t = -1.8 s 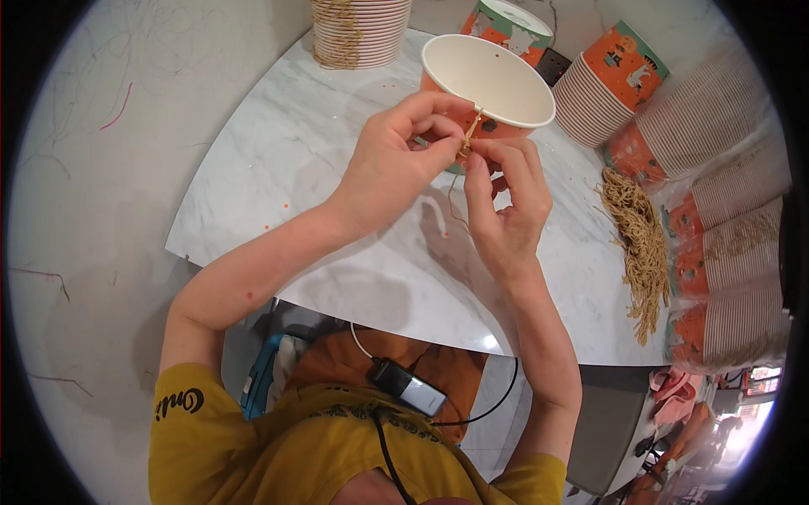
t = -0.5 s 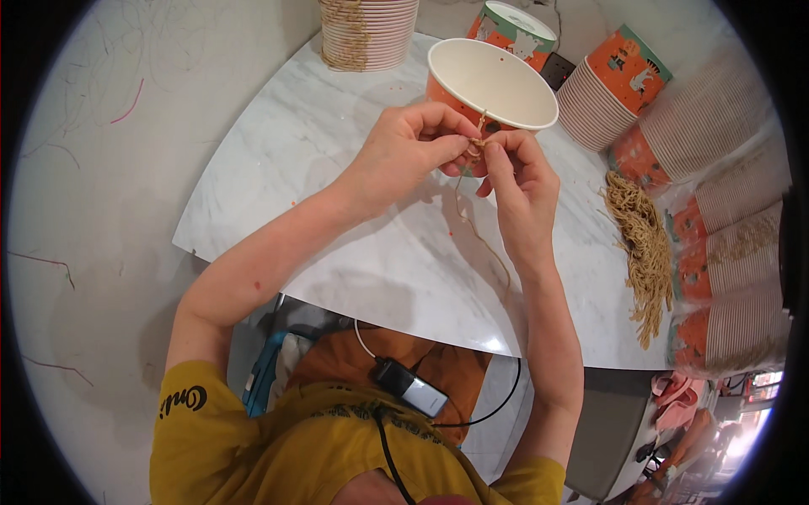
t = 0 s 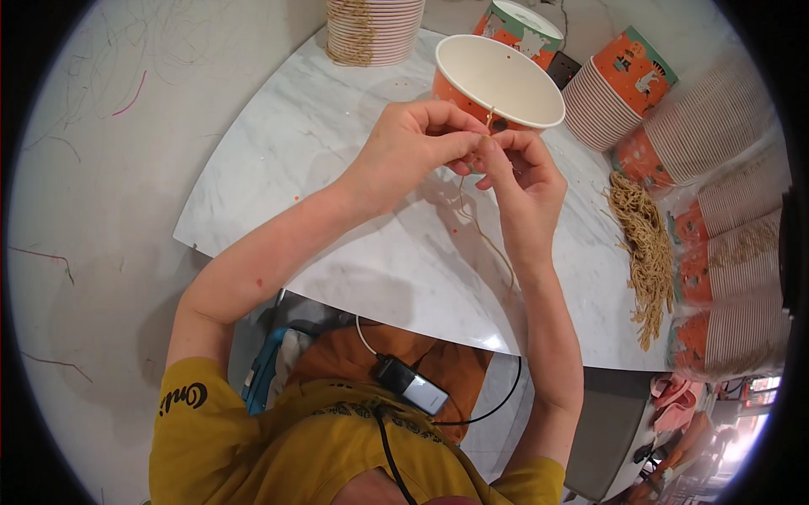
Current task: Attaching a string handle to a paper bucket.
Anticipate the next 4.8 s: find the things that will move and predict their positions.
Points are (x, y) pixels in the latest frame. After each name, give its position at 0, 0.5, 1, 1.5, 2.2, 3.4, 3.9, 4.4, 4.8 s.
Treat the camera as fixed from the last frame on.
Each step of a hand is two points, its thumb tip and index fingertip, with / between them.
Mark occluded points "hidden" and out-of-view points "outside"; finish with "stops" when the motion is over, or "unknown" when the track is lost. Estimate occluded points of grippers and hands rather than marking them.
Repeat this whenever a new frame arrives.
tan twine string: (468, 170) (481, 149) (477, 156) (476, 153) (471, 150) (463, 148) (465, 147) (458, 158) (459, 159)
left hand: (475, 136)/(482, 137) (464, 122)/(475, 114) (477, 131)/(480, 139) (469, 126)/(472, 135) (466, 121)/(468, 131) (468, 127)/(470, 138) (465, 121)/(468, 129) (464, 114)/(464, 123) (467, 120)/(469, 127)
right hand: (492, 143)/(486, 145) (504, 142)/(496, 143) (488, 148)/(479, 150) (493, 156)/(488, 147) (470, 160)/(475, 154) (457, 162)/(455, 161) (457, 158)/(453, 167) (485, 146)/(464, 153) (481, 138)/(460, 148)

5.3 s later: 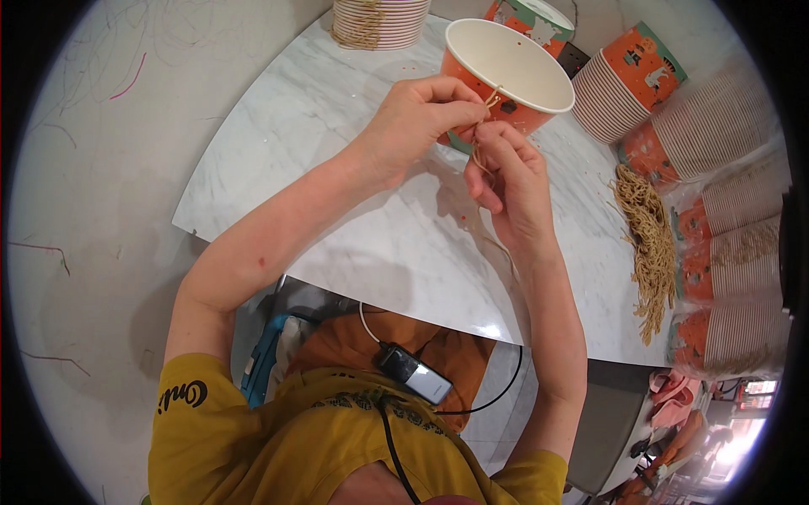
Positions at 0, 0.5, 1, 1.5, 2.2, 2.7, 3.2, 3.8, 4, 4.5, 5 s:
tan twine string: (477, 149) (483, 147) (471, 145) (473, 158) (476, 154) (471, 149) (465, 147) (465, 147) (461, 150) (460, 146) (471, 141)
left hand: (481, 109)/(484, 118) (474, 96)/(478, 106) (473, 96)/(478, 106) (486, 126)/(488, 141) (485, 113)/(491, 125) (481, 103)/(487, 116) (480, 109)/(488, 123) (481, 109)/(486, 117) (484, 116)/(490, 125) (477, 108)/(486, 114) (484, 98)/(486, 115)
right hand: (488, 127)/(471, 138) (492, 129)/(463, 140) (480, 149)/(459, 146) (488, 156)/(462, 152) (494, 134)/(463, 145) (485, 150)/(463, 147) (473, 152)/(455, 150) (471, 151)/(460, 156) (467, 152)/(454, 160) (462, 161)/(456, 169) (471, 169)/(450, 164)

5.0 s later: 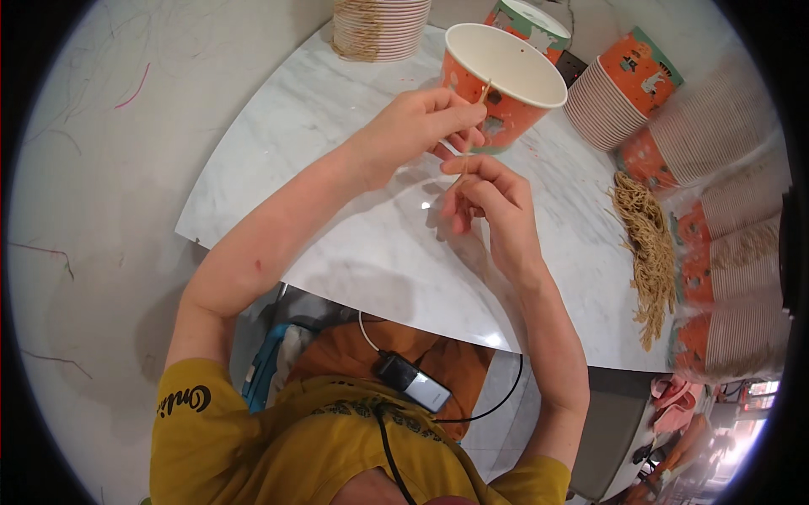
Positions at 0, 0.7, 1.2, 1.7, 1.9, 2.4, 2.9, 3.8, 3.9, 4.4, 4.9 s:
orange paper bucket: (501, 90) (501, 90) (501, 90) (501, 90) (501, 90) (501, 90) (501, 90) (501, 90) (501, 90) (501, 90) (540, 86)
tan twine string: (466, 151) (469, 156) (471, 154) (455, 157) (459, 149) (457, 154) (459, 154) (463, 151) (463, 152) (466, 148) (561, 140)
left hand: (479, 109)/(481, 126) (460, 170)/(462, 172) (477, 152)/(470, 158) (485, 92)/(479, 106) (476, 93)/(467, 111) (484, 98)/(475, 97) (486, 86)/(483, 96) (492, 94)/(487, 99) (493, 92)/(487, 96) (457, 108)/(457, 113) (536, 153)/(568, 121)
right hand: (467, 179)/(446, 175) (457, 187)/(436, 194) (445, 219)/(443, 216) (445, 255)/(436, 222) (449, 244)/(444, 210) (455, 249)/(449, 224) (446, 244)/(451, 241) (453, 253)/(455, 248) (452, 254)/(454, 249) (438, 240)/(445, 239) (576, 160)/(565, 149)

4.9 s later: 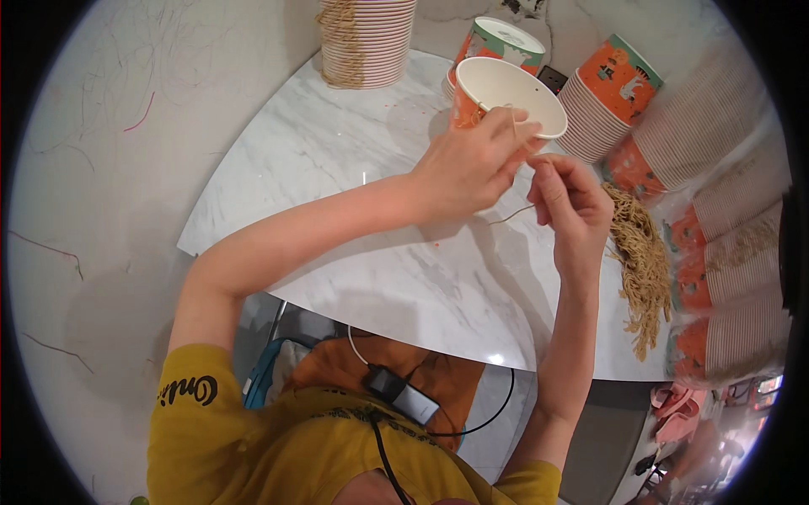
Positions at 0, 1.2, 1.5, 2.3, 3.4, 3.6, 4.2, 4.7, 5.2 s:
orange paper bucket: (508, 104) (485, 121) (485, 121) (485, 121) (469, 120) (471, 120) (476, 123) (479, 142) (474, 139)
tan twine string: (526, 154) (538, 140) (534, 133) (523, 128) (513, 125) (514, 126) (518, 130) (531, 140) (530, 135)
left hand: (507, 169)/(535, 135) (465, 153)/(467, 143) (503, 210)/(505, 207) (468, 192)/(467, 191) (479, 156)/(492, 150) (480, 157)/(498, 148) (488, 158)/(500, 150) (496, 159)/(493, 164) (497, 151)/(491, 155)
right hand: (541, 171)/(531, 162) (559, 163)/(543, 159) (553, 168)/(540, 165) (490, 198)/(490, 177) (506, 178)/(506, 182) (501, 178)/(501, 182) (502, 177)/(502, 180) (503, 174)/(501, 178) (503, 174)/(502, 173)

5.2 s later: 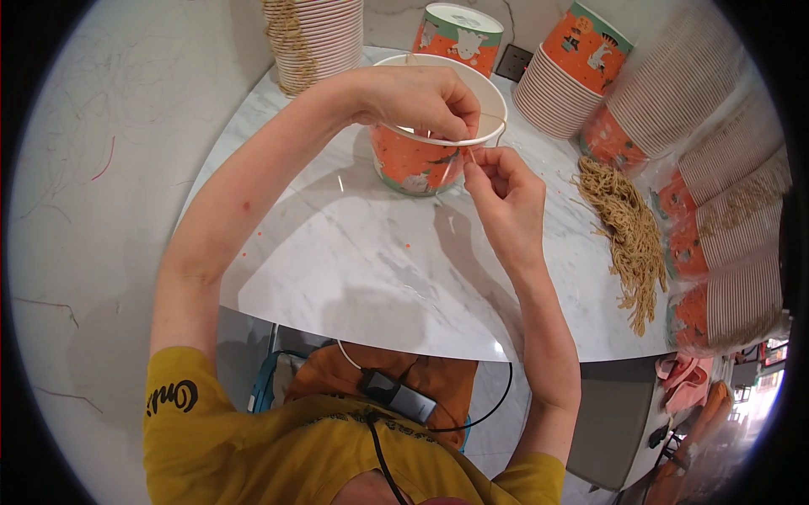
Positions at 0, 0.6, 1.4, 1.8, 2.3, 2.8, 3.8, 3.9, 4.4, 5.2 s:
orange paper bucket: (432, 133) (433, 133) (436, 121) (436, 121) (436, 121) (430, 120) (434, 120) (434, 121) (440, 125) (448, 123)
tan twine string: (493, 120) (491, 123) (478, 117) (485, 117) (486, 130) (471, 135) (466, 136) (466, 138) stops
left hand: (460, 142)/(454, 147) (458, 144)/(453, 147) (435, 185)/(435, 190) (452, 155)/(450, 164) (443, 147)/(444, 156) (438, 151)/(439, 152) (438, 161)/(443, 159) (437, 163)/(443, 160) (439, 162)/(436, 164) (437, 172)/(431, 166)
right hand: (469, 164)/(469, 164) (469, 167)/(467, 164) (451, 180)/(456, 174) (457, 173)/(462, 170) (476, 165)/(482, 158) (460, 176)/(460, 165) (458, 177)/(458, 158) (456, 178)/(455, 159) (455, 182)/(459, 180) (463, 166)/(464, 160)

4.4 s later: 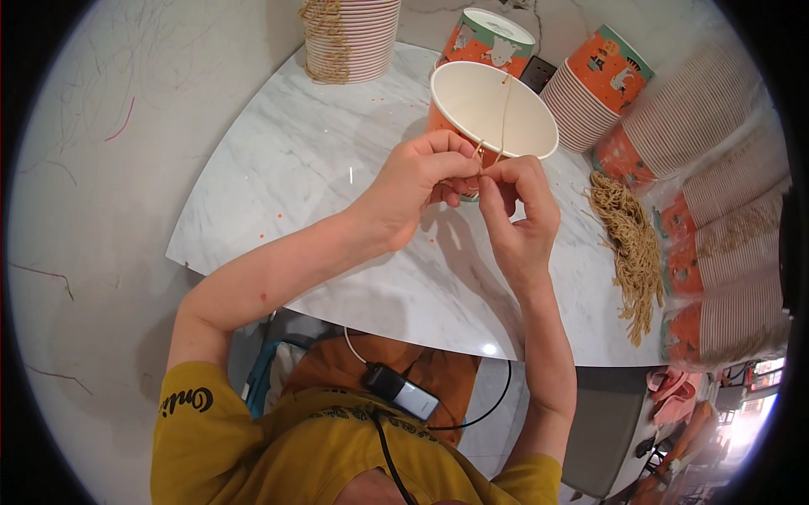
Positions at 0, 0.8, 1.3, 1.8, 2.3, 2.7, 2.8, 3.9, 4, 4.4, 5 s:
tan twine string: (501, 144) (496, 141) (498, 131) (495, 146) (490, 148) (494, 140) (495, 141) (495, 155) (494, 155) (491, 146) (483, 148)
left hand: (474, 162)/(470, 164) (470, 171)/(466, 165) (460, 170)/(472, 162) (463, 162)/(465, 153) (469, 158)/(473, 145) (470, 171)/(481, 158) (469, 172)/(483, 162) (477, 168)/(484, 171) (479, 167)/(484, 173) (481, 161)/(478, 171) (467, 148)/(465, 159)
right hand: (485, 183)/(490, 181) (496, 168)/(499, 163) (481, 175)/(483, 159) (493, 176)/(498, 165) (487, 182)/(488, 172) (484, 180)/(491, 171) (484, 180)/(490, 174) (488, 184)/(481, 183) (484, 185)/(479, 185) (473, 185)/(476, 184) (475, 183)/(478, 181)

